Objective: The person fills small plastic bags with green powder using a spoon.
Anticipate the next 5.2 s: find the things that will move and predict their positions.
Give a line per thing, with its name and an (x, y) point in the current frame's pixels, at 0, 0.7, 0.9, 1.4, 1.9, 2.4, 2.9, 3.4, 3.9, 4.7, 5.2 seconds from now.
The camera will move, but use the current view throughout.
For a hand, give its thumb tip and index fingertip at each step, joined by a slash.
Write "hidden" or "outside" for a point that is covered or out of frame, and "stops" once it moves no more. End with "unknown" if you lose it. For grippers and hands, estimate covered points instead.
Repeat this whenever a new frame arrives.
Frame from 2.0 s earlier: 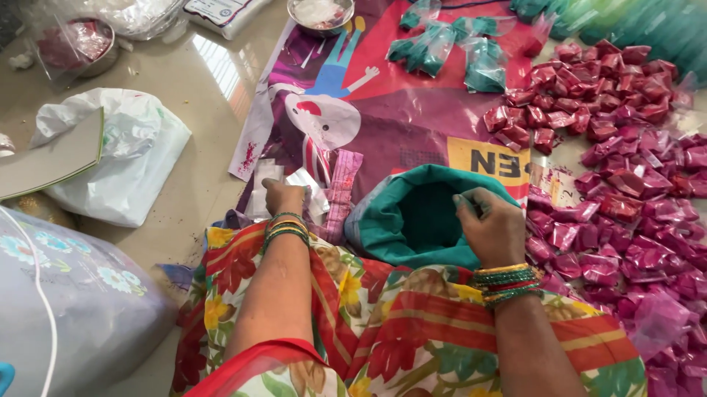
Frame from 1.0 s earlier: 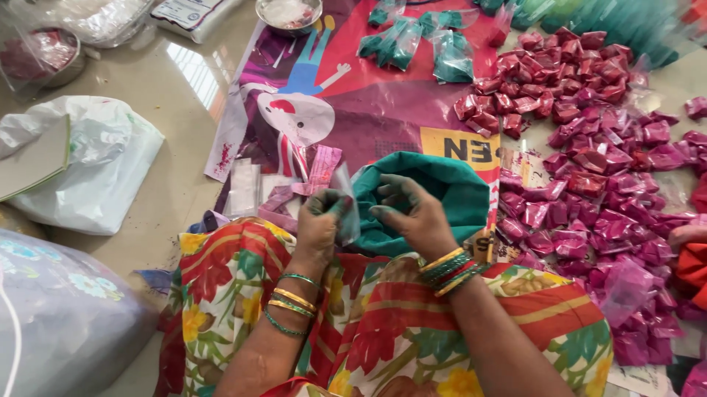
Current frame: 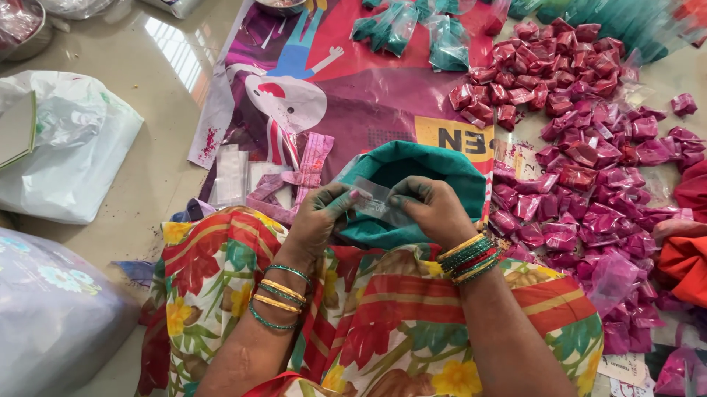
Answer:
small clear plastic bag: (378, 202) (360, 212) (361, 219) (360, 228) (362, 203) (331, 209) (336, 208) (336, 211) (328, 214) (328, 212) (330, 207)
left hand: (356, 194)/(361, 198) (367, 217)/(351, 213) (361, 208)/(349, 211) (354, 231)/(352, 215) (357, 205)/(319, 158) (308, 183)/(313, 178) (314, 182)/(330, 183) (312, 182)/(317, 177) (298, 184)/(307, 181) (295, 184)/(305, 180) (291, 183)/(301, 181)
right hand: (394, 201)/(391, 199) (375, 219)/(358, 208) (373, 225)/(371, 220) (365, 266)/(369, 243) (364, 258)/(350, 214) (361, 248)/(341, 233) (352, 251)/(343, 216) (357, 252)/(342, 221) (423, 205)/(432, 203) (423, 197)/(431, 200) (457, 182)/(463, 185)

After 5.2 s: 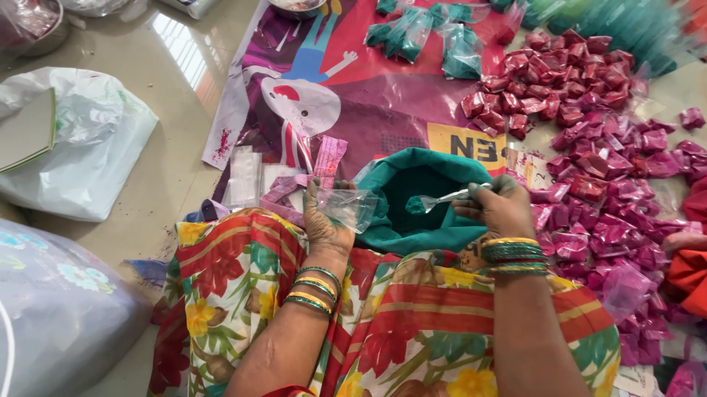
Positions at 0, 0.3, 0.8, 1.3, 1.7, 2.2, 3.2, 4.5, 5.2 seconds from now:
small clear plastic bag: (346, 207) (350, 210) (344, 209) (343, 206) (343, 204) (349, 203) (364, 209) (355, 204) (361, 203)
metal spoon: (445, 198) (427, 198) (367, 203) (446, 196) (433, 206) (444, 198) (379, 203) (434, 205) (441, 191)
left hand: (309, 183)/(318, 180) (308, 185)/(320, 183) (299, 186)/(332, 186) (297, 186)/(330, 181) (296, 182)/(328, 180) (301, 181)/(336, 178) (318, 180)/(343, 177) (318, 183)/(342, 186) (312, 186)/(342, 185)
right hand: (473, 185)/(479, 188) (460, 182)/(463, 187) (376, 228)/(375, 229) (443, 198)/(447, 196) (429, 203)/(436, 205) (473, 184)/(479, 188) (393, 220)/(396, 218) (434, 201)/(441, 201) (483, 173)/(490, 180)

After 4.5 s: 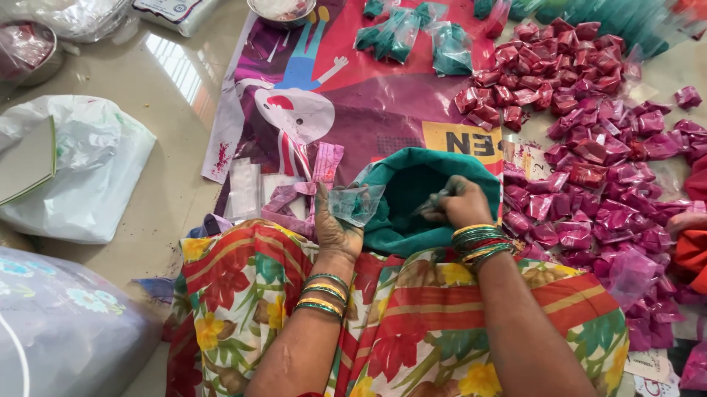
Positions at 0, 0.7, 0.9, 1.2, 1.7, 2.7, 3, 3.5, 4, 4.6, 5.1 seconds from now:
small clear plastic bag: (355, 204) (361, 204) (363, 206) (359, 204) (350, 204) (334, 201) (349, 215) (348, 211) (346, 205) (335, 215) (317, 217)
metal spoon: (433, 201) (437, 185) (415, 189) (368, 212) (441, 207) (441, 207) (441, 207) (442, 208) (338, 197) hidden hidden
left hand: (316, 186)/(340, 187) (310, 189)/(341, 187) (309, 192)/(342, 190) (304, 194)/(338, 189) (311, 196)/(334, 190) (292, 194)/(313, 184) (319, 186)/(343, 189) (311, 193)/(335, 190) (308, 194)/(330, 190) (316, 195)/(326, 196) (374, 195)/(332, 161)
right hand: (433, 197)/(439, 196) (477, 165)/(485, 171) (440, 174)/(452, 180) (384, 232)/(380, 229) (458, 189)/(470, 186) (478, 168)/(477, 171) (464, 170)/(466, 174) (468, 172)/(474, 177) (394, 190)/(406, 196) (355, 235)/(348, 221) (401, 208)/(421, 170)

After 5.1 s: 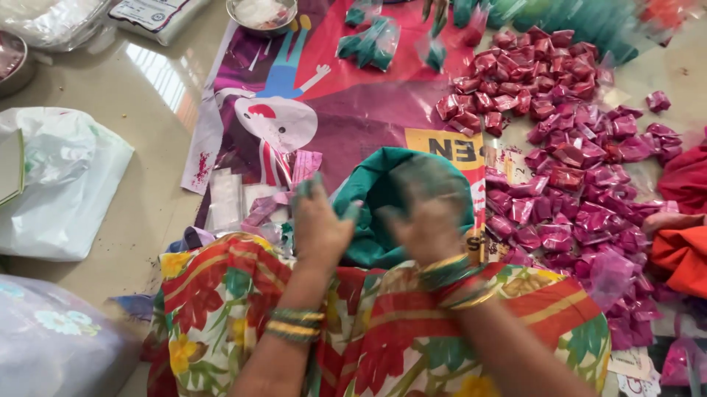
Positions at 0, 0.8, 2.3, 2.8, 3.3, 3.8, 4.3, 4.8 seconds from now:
small clear plastic bag: (300, 220) (271, 224) (304, 223) (342, 212) (353, 214) (346, 209) (340, 195) (335, 207)
metal spoon: hidden hidden hidden hidden hidden (360, 217) (407, 197) (407, 201)
left hand: (354, 197)/(310, 164) (331, 186)/(331, 186) (285, 207)/(290, 199) (332, 199)/(325, 187) (316, 195)/(342, 195) (283, 194)/(325, 197) (286, 189)/(322, 191) (281, 191)/(325, 191)
right hand: (382, 211)/(401, 171) (467, 179)/(459, 184) (354, 237)/(341, 221) (364, 235)/(357, 225) (387, 238)/(373, 223) (387, 226)/(377, 208) (417, 187)/(416, 184) (412, 192)/(411, 192)

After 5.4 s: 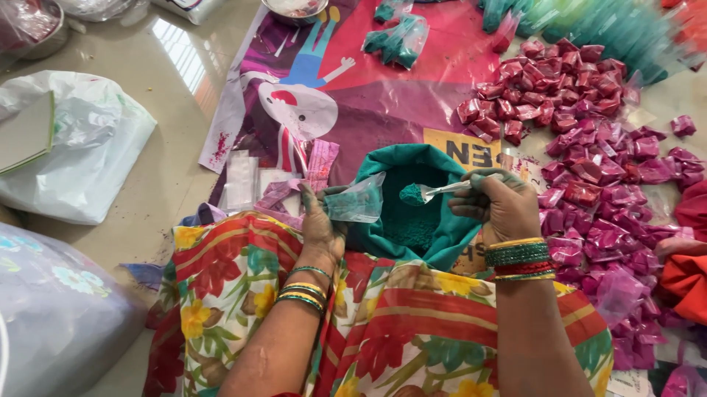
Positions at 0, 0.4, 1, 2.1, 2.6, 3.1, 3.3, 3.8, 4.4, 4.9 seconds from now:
small clear plastic bag: (355, 201) (363, 204) (388, 203) (369, 181) (371, 182) (386, 194) (388, 200) (384, 201) (358, 181) (357, 180)
metal spoon: (445, 190) (433, 190) (404, 198) (426, 200) (428, 199) (473, 186) (478, 182) (409, 192) (427, 203) (421, 201)
left hand: (298, 184)/(342, 187) (298, 184)/(345, 188) (388, 227)/(380, 188) (382, 208)/(364, 178) (380, 210)/(364, 177) (383, 224)/(373, 182) (383, 227)/(376, 186) (382, 227)/(376, 188) (340, 185)/(376, 188) (367, 205)/(362, 180)
right hand: (481, 179)/(472, 177) (473, 176)/(462, 172) (418, 201)/(410, 190) (419, 192)/(417, 190) (443, 186)/(439, 187) (500, 173)/(495, 172) (512, 170)/(506, 167) (425, 187)/(421, 176) (439, 193)/(436, 189) (427, 193)/(422, 192)

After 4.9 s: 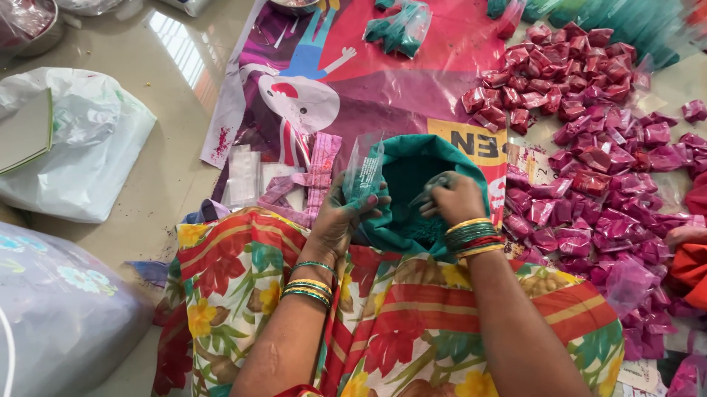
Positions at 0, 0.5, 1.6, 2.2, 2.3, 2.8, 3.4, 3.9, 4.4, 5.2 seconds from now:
small clear plastic bag: (363, 174) (390, 187) (365, 181) (371, 177) (374, 179) (397, 197) (387, 191) (351, 180) (399, 206) (495, 69)
metal spoon: (428, 195) (476, 177) (441, 193) (427, 199) (435, 194) (482, 179) (435, 187) (437, 201) (431, 204) (422, 209)
left hand: (374, 200)/(369, 174) (391, 220)/(383, 185) (340, 191)/(381, 181) (377, 203)/(369, 177) (380, 206)/(372, 176) (396, 227)/(388, 189) (389, 223)/(385, 184) (326, 194)/(369, 173) (399, 228)/(399, 193) (308, 202)/(329, 194)
right hand: (433, 187)/(429, 186) (511, 163)/(505, 163) (458, 181)/(458, 179) (442, 184)/(438, 185) (456, 178)/(453, 180) (527, 165)/(520, 161) (453, 200)/(439, 185) (457, 191)/(451, 185) (423, 226)/(436, 169) (500, 65)/(509, 60)

